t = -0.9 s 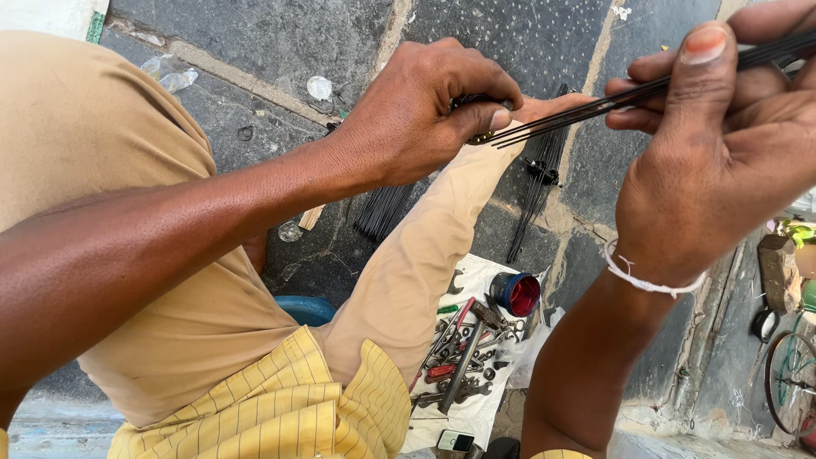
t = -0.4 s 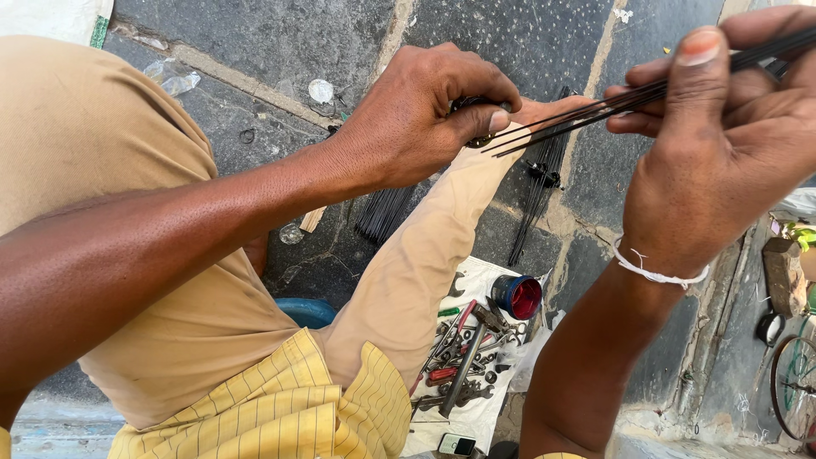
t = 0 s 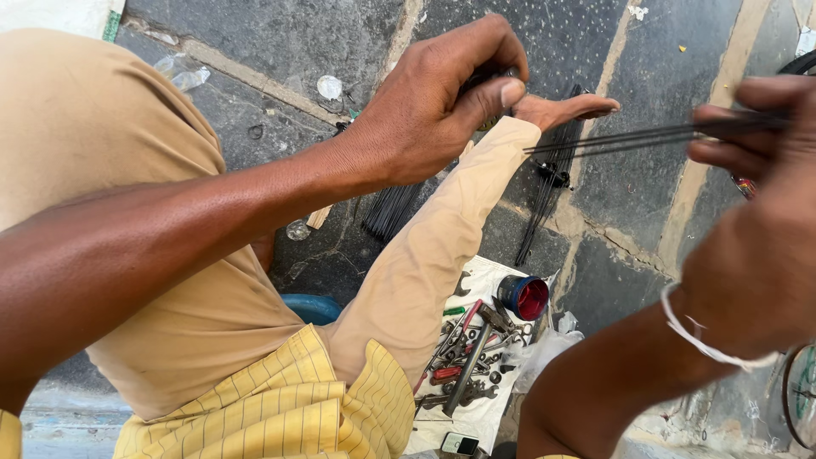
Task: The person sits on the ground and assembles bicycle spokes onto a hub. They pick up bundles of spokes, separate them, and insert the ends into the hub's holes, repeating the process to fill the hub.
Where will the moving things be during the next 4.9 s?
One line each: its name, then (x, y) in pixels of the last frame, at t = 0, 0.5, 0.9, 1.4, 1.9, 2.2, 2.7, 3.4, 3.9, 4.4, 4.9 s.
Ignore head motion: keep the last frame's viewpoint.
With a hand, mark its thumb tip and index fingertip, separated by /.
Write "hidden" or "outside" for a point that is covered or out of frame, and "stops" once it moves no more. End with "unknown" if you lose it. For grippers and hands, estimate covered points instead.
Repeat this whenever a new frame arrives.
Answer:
bicycle wheel hub: (490, 87) (489, 113) (492, 113) (491, 116) (493, 121) (495, 125) (495, 129) (488, 131) (485, 104) (494, 65) (476, 94)
bundle of black spokes: (689, 130) (684, 105) (685, 98) (686, 127) (684, 101) (672, 95) (691, 103) (649, 85) (518, 97) hidden hidden
bundle of black spokes: hidden hidden hidden hidden hidden hidden hidden hidden hidden (414, 179) (617, 112)
left hand: (513, 87)/(510, 80) (526, 109)/(522, 98) (531, 110)/(528, 101) (525, 103)/(533, 94) (526, 110)/(533, 98) (529, 116)/(537, 103) (527, 119)/(537, 108) (519, 123)/(528, 111) (517, 90)/(520, 82) (517, 72)/(510, 53) (521, 92)/(525, 69)
right hand: (781, 110)/(719, 105) (785, 98)/(735, 67) (775, 82)/(723, 50) (775, 95)/(722, 82) (765, 98)/(715, 68) (744, 53)/(722, 24) (781, 95)/(714, 76) (708, 49)/(682, 23) (505, 109)/(500, 118) (414, 181)/(419, 181) (592, 115)/(603, 106)

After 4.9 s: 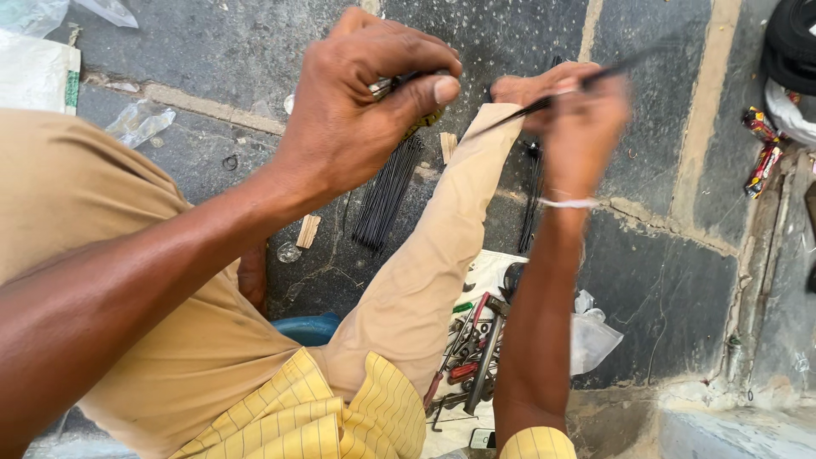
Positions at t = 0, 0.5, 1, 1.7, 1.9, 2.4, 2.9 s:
bicycle wheel hub: (408, 102) (420, 112) (425, 124) (428, 128) (430, 126) (426, 133) (419, 151)
bundle of black spokes: (580, 85) (634, 86) (583, 73) (600, 86) (607, 79) (494, 74) (499, 105)
left hand: (452, 92)/(452, 68) (456, 101)/(461, 85) (462, 109)/(467, 95) (463, 114)/(468, 100) (463, 111)/(467, 98) (459, 120)/(468, 101) (447, 140)/(451, 124)
right hand: (555, 93)/(565, 82) (755, 76)/(703, 37) (587, 29)/(584, 13) (665, 56)/(649, 24) (675, 54)/(656, 12) (502, 76)/(508, 91) (461, 122)/(458, 115)

